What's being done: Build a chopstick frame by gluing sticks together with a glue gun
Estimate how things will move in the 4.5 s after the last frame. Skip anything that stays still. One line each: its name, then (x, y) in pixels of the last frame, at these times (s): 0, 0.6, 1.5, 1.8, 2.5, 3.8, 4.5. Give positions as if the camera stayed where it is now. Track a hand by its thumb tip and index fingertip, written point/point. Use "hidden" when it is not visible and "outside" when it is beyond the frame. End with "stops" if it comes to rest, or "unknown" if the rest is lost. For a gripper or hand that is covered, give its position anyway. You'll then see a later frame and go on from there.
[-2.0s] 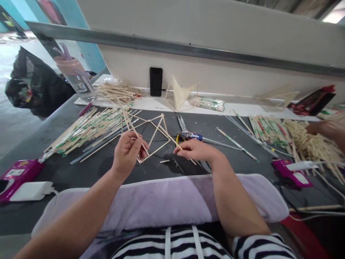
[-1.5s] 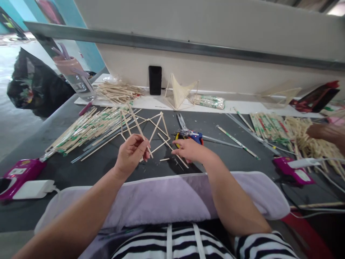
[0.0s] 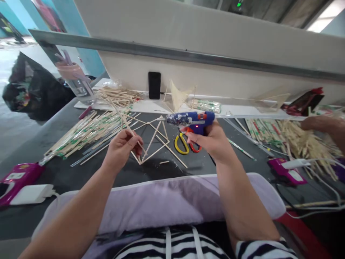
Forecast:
blue hot glue gun: (193, 119) (175, 147) (173, 148) (175, 147) (188, 136) (193, 133) (193, 133)
single wooden chopstick: (133, 134) (126, 136) (126, 136) (121, 132) (149, 145) (154, 152) (154, 152)
left hand: (139, 138)/(135, 139) (125, 130)/(126, 130) (124, 131)/(126, 131) (124, 131)/(126, 131) (151, 152)/(152, 151) (154, 157)/(158, 158) (154, 158)/(158, 159)
right hand: (187, 135)/(188, 123) (172, 158)/(169, 140) (171, 157)/(168, 153) (172, 157)/(169, 147) (183, 145)/(181, 139) (188, 140)/(188, 140) (188, 139)/(188, 139)

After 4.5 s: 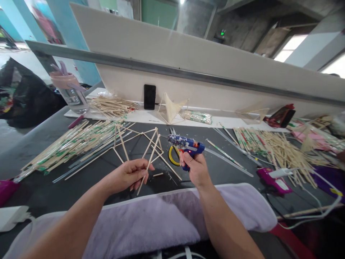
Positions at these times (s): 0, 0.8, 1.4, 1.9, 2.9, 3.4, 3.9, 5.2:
blue hot glue gun: (188, 145) (167, 164) (168, 163) (166, 164) (167, 162) (191, 138) (183, 141) (183, 144)
single wooden chopstick: (149, 165) (120, 146) (119, 144) (119, 143) (120, 147) (123, 148) (136, 161) (142, 127)
left hand: (149, 171)/(153, 172) (122, 147)/(125, 142) (123, 147)/(126, 144) (123, 147)/(125, 143) (124, 148)/(127, 146) (128, 157)/(130, 155) (136, 171)/(141, 172) (130, 163)/(134, 161)
right hand: (183, 152)/(182, 151) (166, 173)/(164, 160) (166, 172)/(164, 162) (166, 173)/(164, 162) (167, 170)/(166, 158) (190, 144)/(187, 146) (180, 140)/(182, 144) (137, 128)/(140, 138)

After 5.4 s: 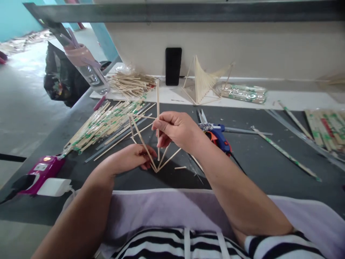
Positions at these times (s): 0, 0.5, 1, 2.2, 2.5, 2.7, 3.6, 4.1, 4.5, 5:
single wooden chopstick: (158, 120) (152, 128) (149, 133) (150, 133) (151, 134) (150, 131) (145, 139) (143, 139) stops
left hand: (151, 160)/(157, 159) (148, 156)/(149, 155) (149, 156)/(149, 159) (147, 158)/(149, 162) (148, 158)/(149, 161) (148, 159)/(150, 160) (141, 148)/(144, 150) (127, 129)/(126, 124) (130, 125)/(129, 120) (132, 126)/(131, 119)
right hand: (149, 123)/(155, 131) (151, 138)/(146, 136) (149, 141)/(144, 140) (150, 140)/(147, 140) (150, 140)/(147, 140) (151, 139)/(147, 140) (143, 146)/(142, 147) (146, 144)/(142, 144) (143, 144)/(139, 145) (145, 144)/(139, 145)

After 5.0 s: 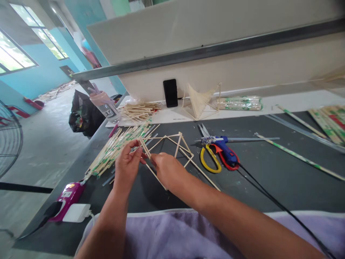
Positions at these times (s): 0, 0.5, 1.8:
left hand: (143, 148)/(141, 142) (141, 146)/(144, 144) (155, 177)/(153, 177)

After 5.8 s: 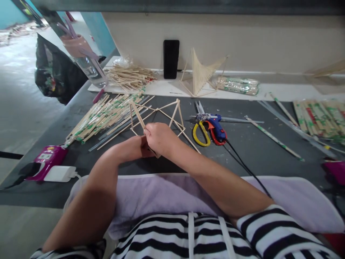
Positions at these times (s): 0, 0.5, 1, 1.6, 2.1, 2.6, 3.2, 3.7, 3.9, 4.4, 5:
glued chopstick frame: (157, 124) (158, 125) (159, 125) (159, 127) (159, 124) (156, 129) (158, 128) (158, 127) (160, 129) (161, 134) (161, 135)
single wooden chopstick: (187, 137) (187, 137) (187, 137) (187, 137) (187, 137) (191, 146) (218, 142) (190, 148) stops
left hand: (151, 152)/(152, 150) (143, 122)/(147, 124) (140, 112)/(144, 113) (143, 116)/(145, 118) (144, 117)/(144, 125) (144, 120)/(146, 124) (145, 120)/(146, 124) (148, 121)/(147, 123) (150, 120)/(148, 123) (149, 120)/(148, 121) (145, 114)/(143, 122)
right hand: (146, 130)/(146, 136) (146, 133)/(144, 136) (145, 133)/(143, 137) (143, 134)/(140, 138) (146, 135)/(145, 138) (187, 140)/(190, 137) (213, 141)/(213, 140) (181, 122)/(179, 125) (183, 129)/(182, 131) (185, 144)/(181, 147) (140, 105)/(132, 101)

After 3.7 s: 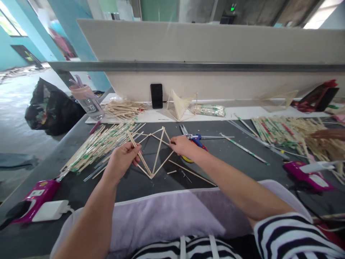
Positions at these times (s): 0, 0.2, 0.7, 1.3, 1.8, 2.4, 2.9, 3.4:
glued chopstick frame: (151, 150) (153, 153) (154, 157) stops
single wooden chopstick: (140, 154) (139, 154) (138, 149) (137, 147) (138, 146) (134, 151) stops
left hand: (142, 147)/(142, 149) (144, 146)/(142, 149) (143, 146)/(142, 147) (140, 141)/(139, 148) (140, 142)/(139, 150) (135, 172)/(135, 173) (132, 179)/(133, 180) (132, 178)/(133, 180)
right hand: (170, 144)/(169, 147) (172, 150)/(172, 152) (175, 163)/(172, 166) (136, 134)/(129, 132) (137, 133)/(134, 133) stops

